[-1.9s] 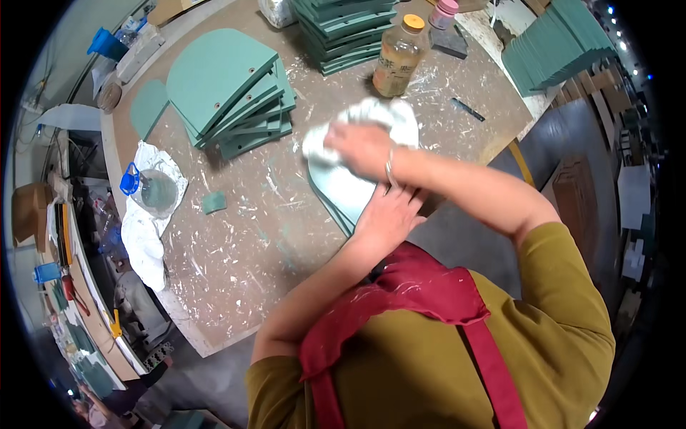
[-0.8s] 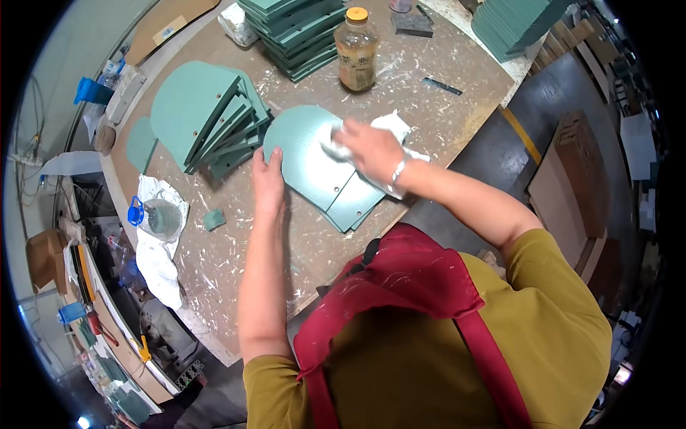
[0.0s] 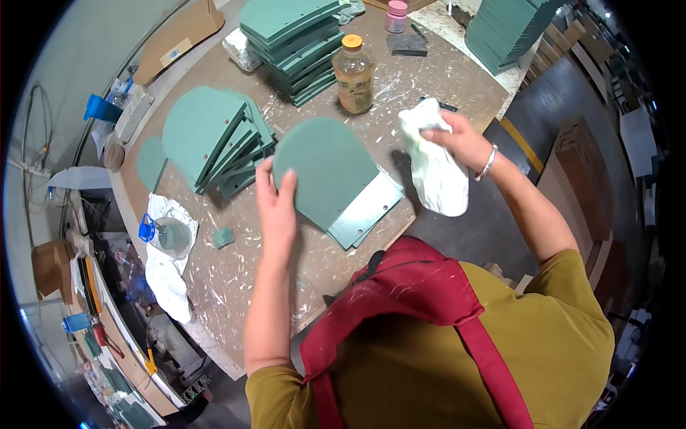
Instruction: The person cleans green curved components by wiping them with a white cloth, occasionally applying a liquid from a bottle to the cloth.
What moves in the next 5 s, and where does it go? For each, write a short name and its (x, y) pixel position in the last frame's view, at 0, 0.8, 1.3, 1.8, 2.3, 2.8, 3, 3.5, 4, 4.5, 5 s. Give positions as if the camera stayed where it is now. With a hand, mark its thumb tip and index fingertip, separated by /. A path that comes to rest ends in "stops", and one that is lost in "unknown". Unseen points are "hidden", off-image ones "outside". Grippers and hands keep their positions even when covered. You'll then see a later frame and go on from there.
white wiping cloth: (432, 159) (375, 163) (373, 146) (369, 172) (388, 150) (416, 129) (429, 142) (444, 149) (422, 170) (426, 180) (412, 138)
green arched panel: (324, 172) (365, 213) (364, 202) (365, 201) (368, 200) (362, 190) (361, 189) (322, 176) (223, 146) (201, 123) (197, 125)
left hand: (295, 174)/(292, 162) (371, 261)/(383, 248) (371, 260)/(384, 245) (368, 251)/(380, 234) (365, 240)/(338, 204) (366, 246)/(350, 210) (381, 235)/(392, 204) (277, 174)/(269, 155) (157, 151)/(174, 138) (146, 122)/(146, 121) (404, 218)/(398, 187)
right hand: (423, 134)/(415, 127) (375, 175)/(367, 162) (380, 153)/(371, 144) (366, 201)/(355, 198) (376, 175)/(366, 171) (408, 123)/(407, 113) (421, 131)/(419, 121) (446, 127)/(440, 118) (423, 150)/(416, 138) (430, 160)/(423, 147) (408, 133)/(402, 120)

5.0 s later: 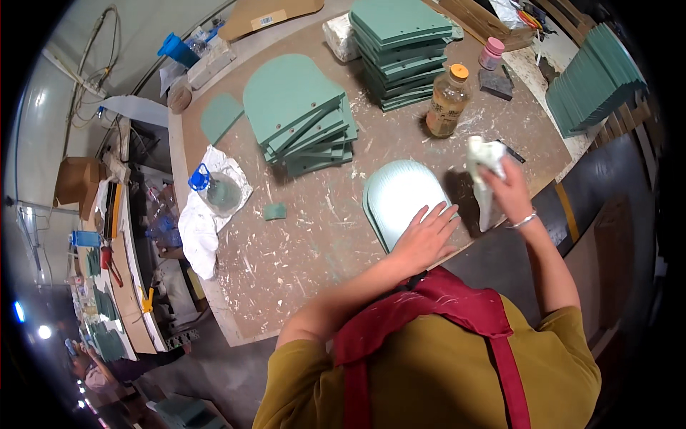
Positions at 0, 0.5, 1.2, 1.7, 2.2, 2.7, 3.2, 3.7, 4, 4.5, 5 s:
white wiping cloth: (483, 177) (407, 183) (434, 211) (440, 250) (446, 271) (475, 223) (456, 219) (469, 195) (476, 231) (456, 197) (448, 158)
green arched panel: (407, 201) (407, 201) (407, 201) (407, 201) (407, 201) (407, 201) (406, 205) (423, 190) (430, 222) (420, 219) (424, 219)
left hand: (452, 247)/(456, 218) (456, 254)/(452, 219) (390, 169)/(388, 153) (393, 168)/(391, 154) (391, 168)/(391, 154) (396, 169)/(392, 153) (386, 243)/(379, 255) (387, 238)/(387, 213) (386, 245)/(398, 231) (411, 264)/(417, 245) (412, 263)/(419, 245)
right hand: (481, 171)/(479, 158) (393, 208)/(384, 203) (418, 235)/(411, 229) (421, 276)/(416, 268) (445, 288)/(441, 279) (477, 215)/(478, 202) (447, 216)/(454, 208) (469, 171)/(463, 159) (473, 218)/(469, 206) (443, 220)/(441, 213) (429, 173)/(427, 165)

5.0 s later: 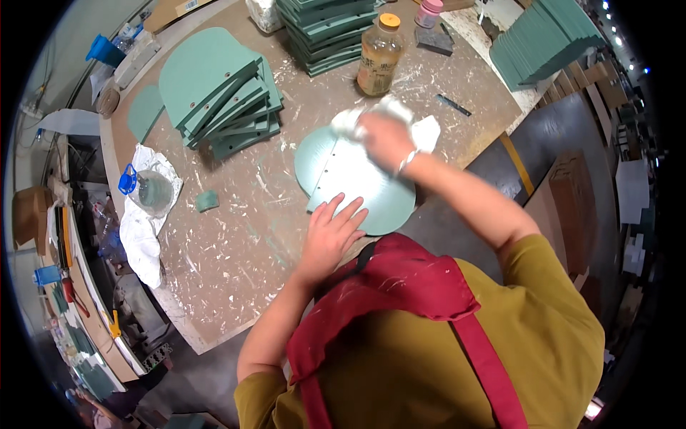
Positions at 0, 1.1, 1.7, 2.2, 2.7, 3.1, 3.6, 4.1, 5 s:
white wiping cloth: (384, 117) (416, 191) (453, 183) (443, 183) (444, 162) (399, 154) (380, 198) (411, 178) (427, 167)
green arched panel: (364, 184) (360, 185) (367, 189) (187, 56) (196, 67) stops
green arched panel: (314, 153) (314, 153) (314, 153) (314, 153) (314, 153) (314, 153) (359, 171) (364, 182) (367, 183)
left hand: (360, 233)/(364, 213) (329, 197)/(332, 172) (383, 231)/(402, 210) (141, 43)/(149, 42) (319, 142)/(323, 120) (343, 155)/(340, 131) stops
right hand: (364, 134)/(361, 127) (416, 211)/(415, 206) (457, 168)/(459, 159) (447, 175)/(446, 163) (448, 154)/(448, 142) (384, 175)/(381, 170) (370, 220)/(366, 212) (397, 193)/(392, 181) (415, 172)/(416, 167)

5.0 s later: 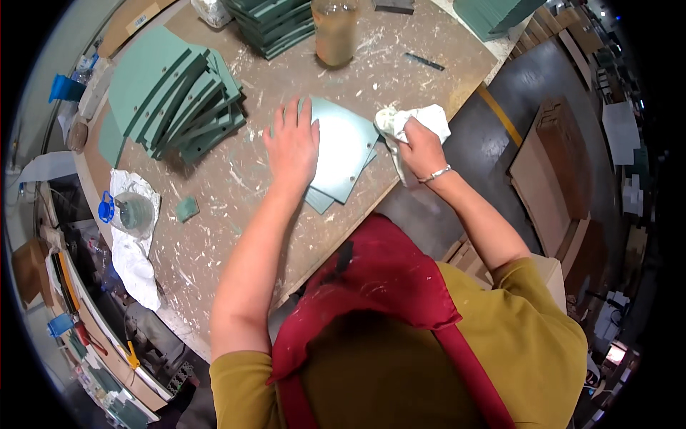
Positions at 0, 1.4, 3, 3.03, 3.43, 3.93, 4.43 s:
white wiping cloth: (407, 129) (309, 144) (386, 96) (389, 96) (395, 98) (338, 102) (347, 112)
green arched panel: (337, 148) (309, 149) (359, 146) (365, 149) (345, 169) stops
left hand: (314, 128)/(306, 105) (362, 193)/(371, 165) (363, 187)/(366, 147) (346, 177)/(339, 138) (324, 201)/(318, 172) (318, 203)/(317, 184) (318, 200)/(315, 181)
right hand: (396, 136)/(395, 131) (302, 198)/(291, 196) (386, 108)/(366, 106) (389, 107)/(366, 106) (390, 77)/(383, 75) (313, 142)/(302, 137) (333, 134)/(334, 125)

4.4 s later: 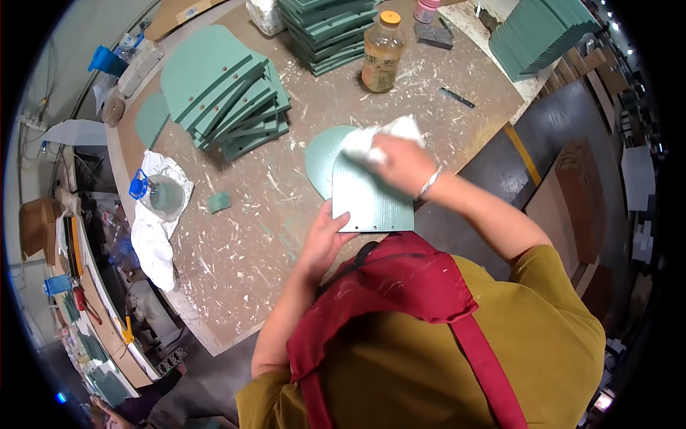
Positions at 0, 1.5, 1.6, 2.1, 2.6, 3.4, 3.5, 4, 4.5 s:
white wiping cloth: (384, 137) (462, 132) (452, 131) (436, 126) (445, 119) (456, 136) (415, 159) (404, 149) (396, 138)
green arched panel: (373, 187) (364, 175) stops
plastic bottle with orange cap: (383, 55) (422, 102) (416, 94) (401, 69) (391, 94) (389, 51) stops
left hand: (346, 214)/(345, 196) (389, 110)/(413, 78) (381, 104)/(410, 76) (367, 78)/(396, 55) (359, 106)/(383, 78) (365, 118)/(355, 86) (360, 148)/(360, 120) (359, 146)/(360, 124) (397, 215)/(404, 195)
right hand: (369, 156)/(371, 147) (485, 112)/(459, 102) (479, 108)/(453, 100) (461, 95)/(431, 93) (473, 91)/(444, 87) (463, 136)/(449, 129) (415, 180)/(411, 168) (391, 169)/(387, 157) (376, 143)/(374, 134)

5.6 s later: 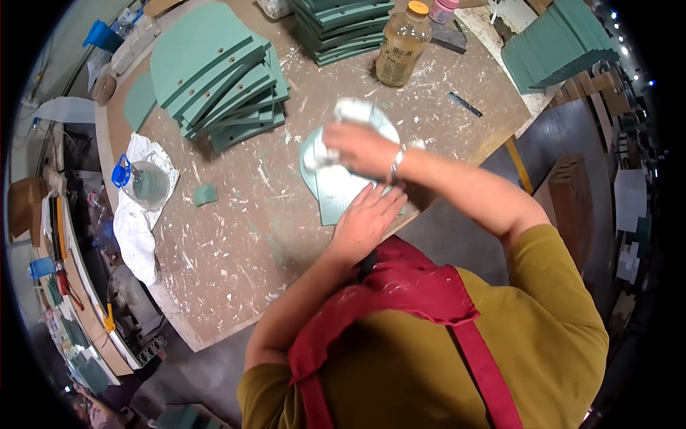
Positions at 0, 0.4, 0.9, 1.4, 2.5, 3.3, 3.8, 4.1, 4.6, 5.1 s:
white wiping cloth: (352, 127) (353, 141) (415, 144) (372, 161) (396, 204) (384, 217) (383, 221) (382, 218) stops
green arched panel: (354, 178) (351, 174) (359, 172) (359, 165) (360, 168) (345, 170) (342, 169) (342, 169) (348, 170) (350, 170)
left hand: (393, 218)/(402, 197) (394, 209)/(399, 190) (330, 133)/(331, 116) (345, 123)/(346, 109) (350, 126)/(349, 112) (329, 215)/(322, 228) (319, 220)/(321, 225) (320, 217)/(322, 224) (325, 216)/(327, 223) (314, 186)/(313, 186)
right hand: (334, 166)/(331, 160) (332, 188)/(327, 185) (394, 139)/(399, 126) (353, 191)/(348, 183) (397, 191)/(393, 181) (384, 196)/(390, 187) (384, 197)/(386, 187) (386, 195)/(389, 187) stops

